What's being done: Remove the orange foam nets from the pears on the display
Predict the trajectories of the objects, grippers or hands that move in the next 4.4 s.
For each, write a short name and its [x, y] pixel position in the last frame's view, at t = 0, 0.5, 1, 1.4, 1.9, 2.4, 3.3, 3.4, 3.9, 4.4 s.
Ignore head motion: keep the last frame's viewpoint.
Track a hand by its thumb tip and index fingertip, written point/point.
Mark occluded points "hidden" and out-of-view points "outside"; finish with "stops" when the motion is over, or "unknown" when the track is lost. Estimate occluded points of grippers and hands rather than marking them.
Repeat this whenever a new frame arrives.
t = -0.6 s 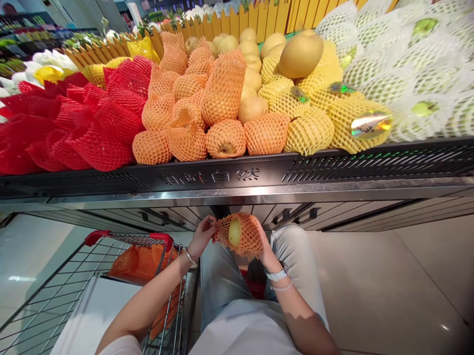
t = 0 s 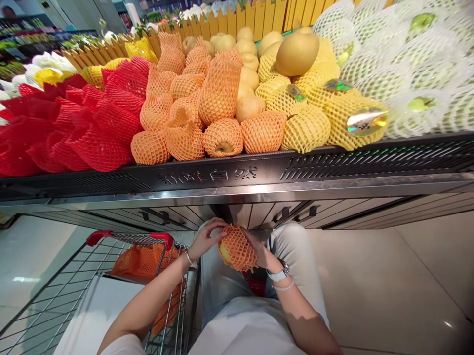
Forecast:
yellow-green pear: [236, 248] [242, 235] [234, 233] [223, 242] [224, 245] [221, 228] [232, 240] [235, 239] [239, 234] [223, 233]
orange foam net: [238, 248] [234, 237] [233, 233] [226, 240] [227, 244] [224, 227] [232, 240] [235, 239] [239, 234] [230, 233]
left hand: [226, 232]/[230, 228] [213, 221]/[211, 222] [218, 224]/[222, 217] [222, 225]/[236, 227] [223, 228]/[236, 232] [211, 216]/[222, 213] [230, 253]/[232, 234] [226, 248]/[231, 234] [236, 265]/[217, 221] [222, 241]/[220, 217]
right hand: [235, 256]/[228, 231] [249, 234]/[243, 218] [246, 230]/[242, 217] [244, 236]/[239, 223] [238, 256]/[234, 225] [226, 244]/[232, 225] [240, 226]/[224, 228] [242, 226]/[227, 227] [252, 226]/[235, 224] [268, 224]/[254, 210]

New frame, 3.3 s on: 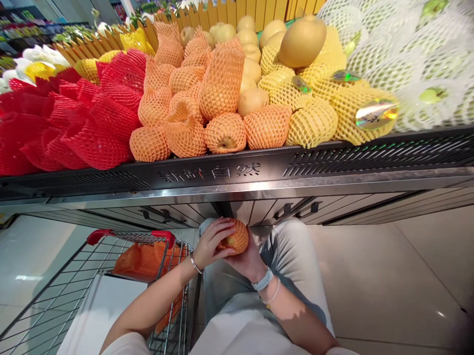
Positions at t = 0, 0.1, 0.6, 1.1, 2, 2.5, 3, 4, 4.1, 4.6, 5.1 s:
yellow-green pear: [235, 238] [237, 237] [242, 232] [225, 231] [238, 235] [232, 235] [230, 236] [222, 223] [224, 223] [222, 225] [225, 234]
orange foam net: [235, 238] [237, 237] [241, 232] [233, 231] [238, 235] [232, 235] [230, 235] [224, 223] [226, 224] [222, 225] [224, 233]
left hand: [233, 251]/[235, 231] [229, 246]/[233, 232] [240, 263]/[220, 219] [225, 240]/[222, 215] [239, 264]/[224, 211] [235, 245]/[225, 219] [236, 253]/[207, 216] [214, 216]/[224, 215] [214, 215]/[226, 215] [212, 216]/[213, 213] [216, 226]/[213, 223]
right hand: [243, 224]/[226, 226] [245, 223]/[230, 224] [255, 223]/[238, 222] [271, 221]/[256, 208] [248, 226]/[234, 225] [243, 224]/[233, 224] [255, 224]/[245, 221] [251, 226]/[247, 216] [244, 236]/[247, 215] [238, 224]/[238, 219] [237, 224]/[225, 220]

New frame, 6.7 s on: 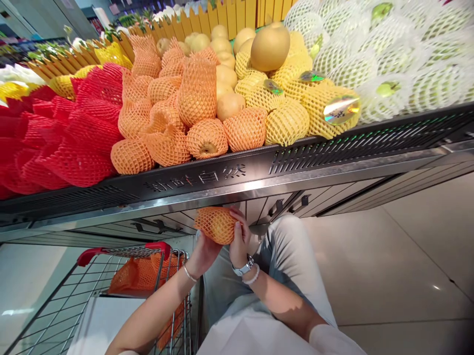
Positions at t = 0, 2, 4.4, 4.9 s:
yellow-green pear: [220, 226] [186, 139] [189, 42] [189, 42]
orange foam net: [217, 225] [186, 137] [189, 40] [189, 40]
left hand: [203, 229]/[219, 220] [204, 168]/[182, 128] unknown
right hand: [236, 224]/[229, 215] [214, 163]/[173, 143] [241, 209]/[227, 195] [252, 211]/[240, 206]

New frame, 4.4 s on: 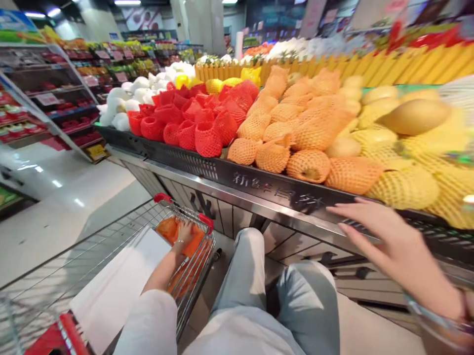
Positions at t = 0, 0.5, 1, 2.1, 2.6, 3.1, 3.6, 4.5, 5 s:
orange foam net: hidden hidden hidden [287, 224] [283, 227] [277, 233] [274, 227] [274, 229] [282, 239]
right hand: [340, 230]/[326, 213] [331, 238]/[316, 228] [329, 238]/[316, 233] [313, 234]/[313, 236] [294, 242]/[299, 226] [274, 243]/[282, 222] [283, 239]/[281, 224] [298, 240]/[295, 237] [294, 239]/[286, 229]

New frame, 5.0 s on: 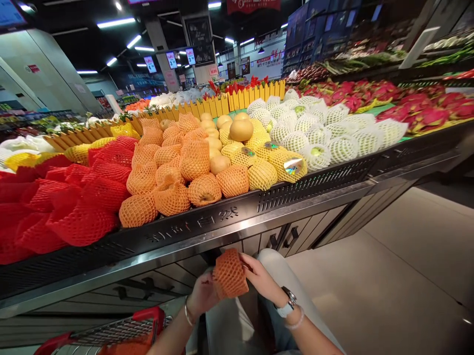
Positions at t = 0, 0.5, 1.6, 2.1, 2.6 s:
orange foam net: [230, 273] [225, 264] [217, 259] [210, 263] [224, 283]
large golden pear: [241, 130] [241, 130] [272, 108] [258, 251] [258, 302]
left hand: [220, 275]/[223, 275] [228, 280]/[225, 265] [216, 271]/[213, 265] [213, 268]/[218, 259] [228, 288]/[229, 285]
right hand: [238, 265]/[227, 260] [241, 244]/[233, 244] [284, 92]/[261, 102] [267, 254]/[260, 230] [258, 279]/[241, 262]

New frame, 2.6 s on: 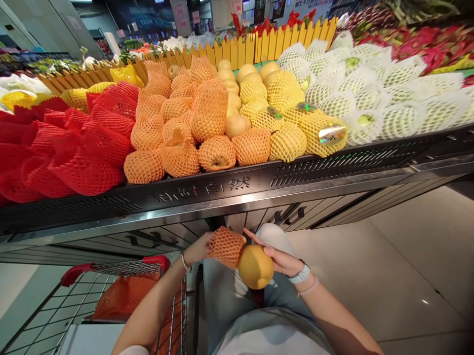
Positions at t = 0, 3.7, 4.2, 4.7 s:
large golden pear: [256, 266] [246, 251] [246, 251] [245, 245]
right hand: [262, 248]/[244, 231] [237, 241]/[238, 237] [243, 227]/[239, 233] [244, 224]/[251, 225]

